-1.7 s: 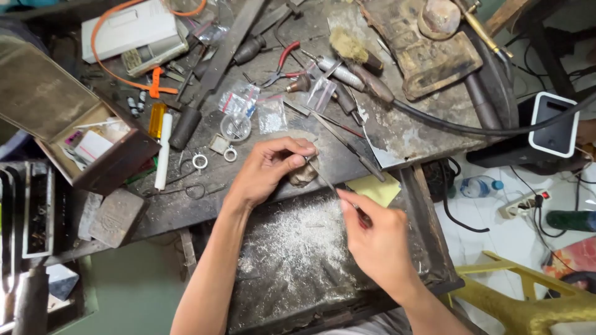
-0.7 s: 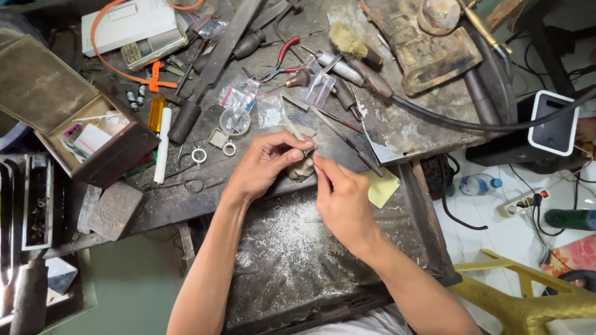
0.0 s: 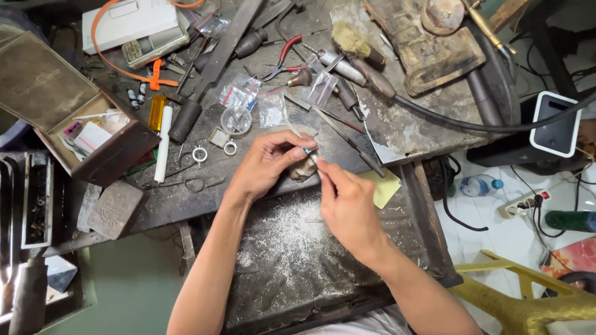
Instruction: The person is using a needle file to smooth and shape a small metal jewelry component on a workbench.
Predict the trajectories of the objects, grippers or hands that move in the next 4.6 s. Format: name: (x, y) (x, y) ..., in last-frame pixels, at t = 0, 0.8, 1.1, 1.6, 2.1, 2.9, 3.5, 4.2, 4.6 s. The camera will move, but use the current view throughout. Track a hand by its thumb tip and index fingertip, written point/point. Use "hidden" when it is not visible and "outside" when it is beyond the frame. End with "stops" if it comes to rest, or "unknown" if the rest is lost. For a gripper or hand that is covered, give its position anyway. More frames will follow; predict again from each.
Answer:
metal needle file: (306, 148) (319, 168) (319, 165) (312, 156) (322, 176) (317, 165) (319, 172) (317, 168) (321, 173)
left hand: (307, 151)/(311, 148) (309, 159)/(317, 145) (306, 157)/(295, 159) (303, 157)/(299, 153) (304, 155)/(301, 153) (307, 157)/(298, 162) (306, 157)/(303, 154) (304, 156)/(300, 152) (308, 156)/(298, 161)
right hand: (321, 177)/(316, 159) (335, 195)/(331, 177) (335, 196)/(332, 175) (326, 183)/(315, 173) (345, 208)/(334, 197) (332, 197)/(325, 179) (339, 206)/(329, 197) (335, 198)/(324, 191) (339, 205)/(333, 187)

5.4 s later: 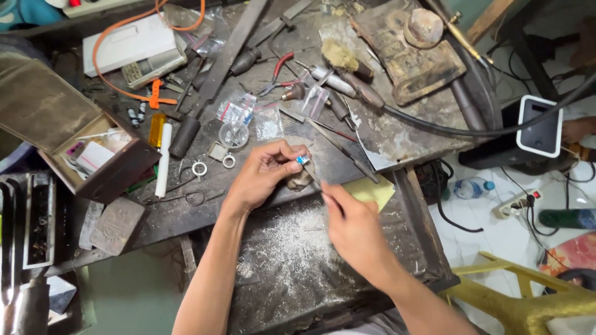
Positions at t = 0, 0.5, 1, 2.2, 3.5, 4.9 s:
metal needle file: (310, 170) (300, 152) (316, 176) (328, 187) (320, 173) (322, 181)
left hand: (300, 166)/(295, 162) (302, 165)/(296, 163) (301, 164)/(296, 163) (302, 164)/(290, 159) (302, 161)/(306, 151) (303, 165)/(306, 160)
right hand: (325, 198)/(313, 192) (319, 182)/(308, 176) (337, 205)/(326, 202) (354, 216)/(347, 202) (341, 196)/(335, 182) (341, 208)/(333, 194)

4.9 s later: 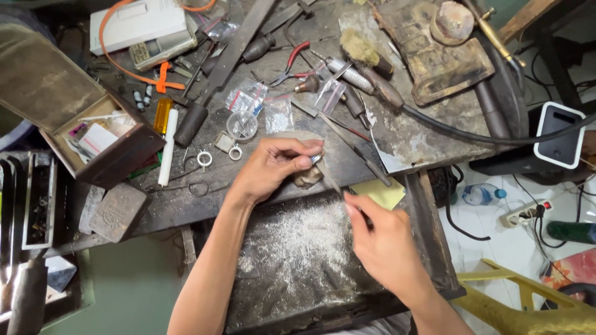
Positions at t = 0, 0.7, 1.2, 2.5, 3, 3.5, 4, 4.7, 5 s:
metal needle file: (332, 181) (331, 181) (328, 177) (323, 171) (313, 156) (322, 174) (334, 186) (318, 164) (323, 168)
right hand: (351, 212)/(343, 196) (349, 210)/(341, 196) (347, 204)/(336, 198) (339, 199)/(330, 188) (332, 184)/(322, 176) (341, 204)/(327, 196) (351, 218)/(342, 203) (333, 192)/(320, 182) (341, 195)/(328, 188)

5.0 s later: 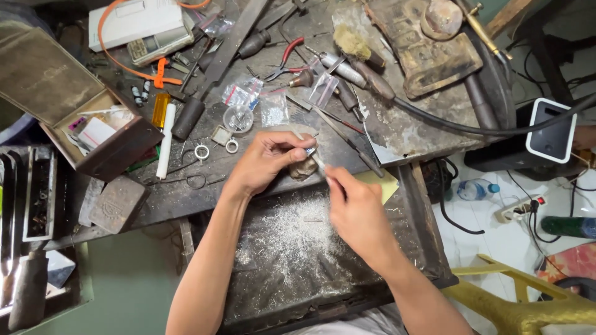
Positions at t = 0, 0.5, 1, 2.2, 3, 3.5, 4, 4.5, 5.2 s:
metal needle file: (316, 157) (306, 145) (313, 157) (311, 152) (316, 161) (318, 165) (322, 170) (316, 155) (327, 174)
right hand: (334, 184)/(322, 177) (325, 174)/(312, 165) (329, 185)/(317, 178) (334, 180)/(319, 166) (335, 188)/(322, 177) (341, 196)/(325, 183) (343, 203)/(337, 181) (337, 184)/(322, 170) (350, 204)/(343, 186)

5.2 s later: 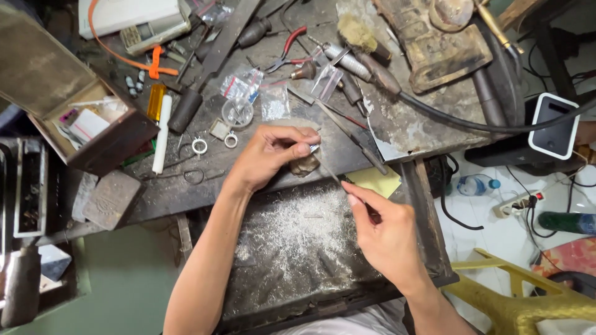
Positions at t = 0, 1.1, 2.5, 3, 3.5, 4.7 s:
metal needle file: (329, 170) (312, 146) (309, 143) (310, 149) (320, 166) (321, 166)
left hand: (311, 150)/(315, 143) (312, 141)/(318, 130) (307, 142)/(309, 136) (308, 142)/(309, 136) (308, 147)/(305, 149) (309, 140)/(308, 137)
right hand: (352, 202)/(345, 184) (332, 176)/(317, 165) (328, 172)/(315, 159) (327, 180)/(314, 166) (342, 208)/(333, 182) (342, 202)/(328, 187)

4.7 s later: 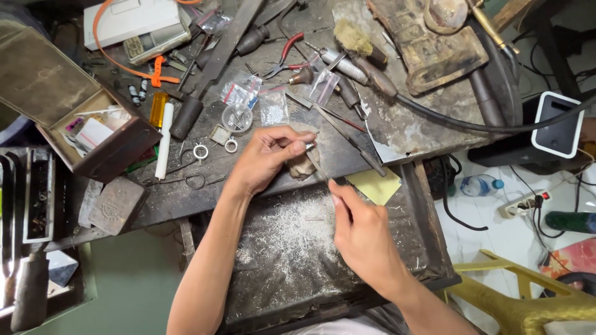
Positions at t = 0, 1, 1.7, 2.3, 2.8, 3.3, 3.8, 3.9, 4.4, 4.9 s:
metal needle file: (319, 168) (307, 142) (316, 164) (306, 146) (317, 166) (313, 170) (312, 161) (316, 161) (324, 168) (319, 163)
left hand: (306, 144)/(306, 141) (306, 143)/(306, 143) (306, 149)/(302, 155) (305, 146)/(304, 146) (307, 149)/(302, 155) (303, 146)/(303, 145) (305, 144)/(303, 146) (305, 142)/(306, 139) (314, 146)/(314, 140) (310, 146)/(307, 147)
right hand: (339, 203)/(326, 189) (329, 174)/(316, 163) (334, 204)/(327, 178) (324, 181)/(312, 169) (336, 200)/(328, 178) (331, 202)/(316, 191) (332, 183)/(323, 163) (336, 185)/(328, 161) (344, 202)/(338, 183) (335, 193)/(323, 179)

